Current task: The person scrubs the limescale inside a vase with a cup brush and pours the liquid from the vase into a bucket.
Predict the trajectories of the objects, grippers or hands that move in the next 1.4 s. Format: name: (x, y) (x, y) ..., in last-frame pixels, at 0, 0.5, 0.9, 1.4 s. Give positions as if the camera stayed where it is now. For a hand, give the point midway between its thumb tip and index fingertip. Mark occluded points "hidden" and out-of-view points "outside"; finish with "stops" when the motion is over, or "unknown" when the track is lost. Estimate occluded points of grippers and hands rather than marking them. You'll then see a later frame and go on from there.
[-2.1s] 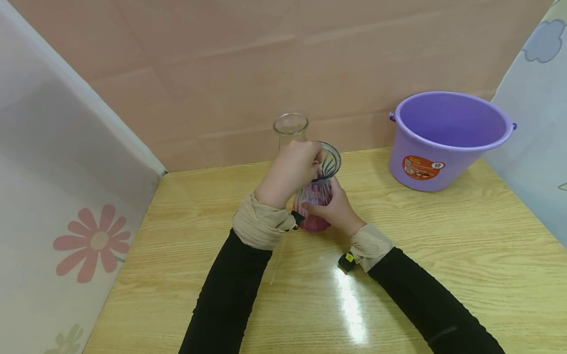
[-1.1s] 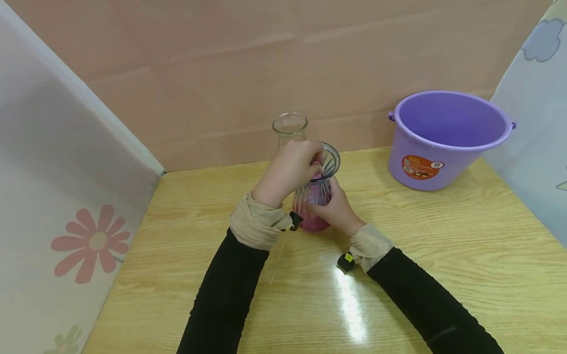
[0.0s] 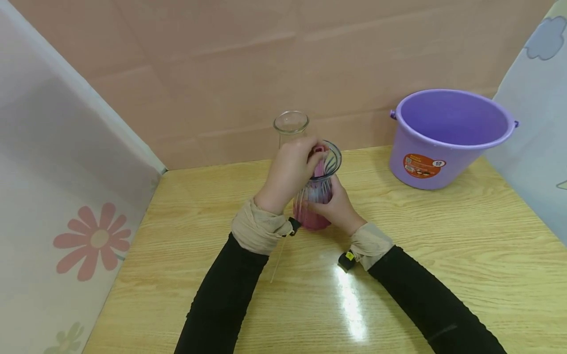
pink-handled cup brush with white sponge head: (317, 173) (314, 170) (307, 164) (302, 162)
left hand: (331, 150) (325, 146) (313, 131) (301, 123)

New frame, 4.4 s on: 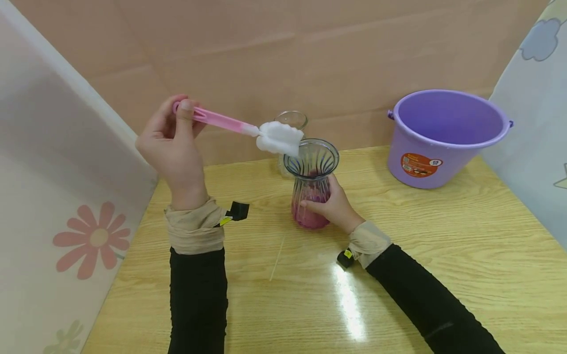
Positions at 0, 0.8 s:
pink-handled cup brush with white sponge head: (241, 127) (222, 141)
left hand: (192, 94) (181, 118)

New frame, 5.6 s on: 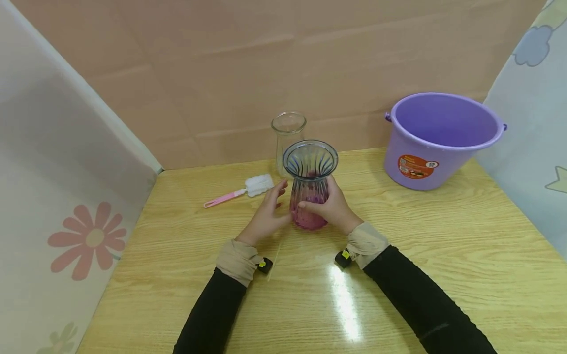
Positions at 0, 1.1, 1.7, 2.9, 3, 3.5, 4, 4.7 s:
blue and pink ribbed glass vase: (310, 188) (310, 188) (310, 189) (320, 177) (321, 172) (330, 159) (336, 156) (345, 151)
left hand: (294, 197) (312, 205) (312, 204) (320, 194) (318, 195) (321, 190) (320, 188) (323, 180)
right hand: (311, 187) (311, 186) (307, 181) (318, 164) (319, 161) (330, 144) (338, 137) (356, 126)

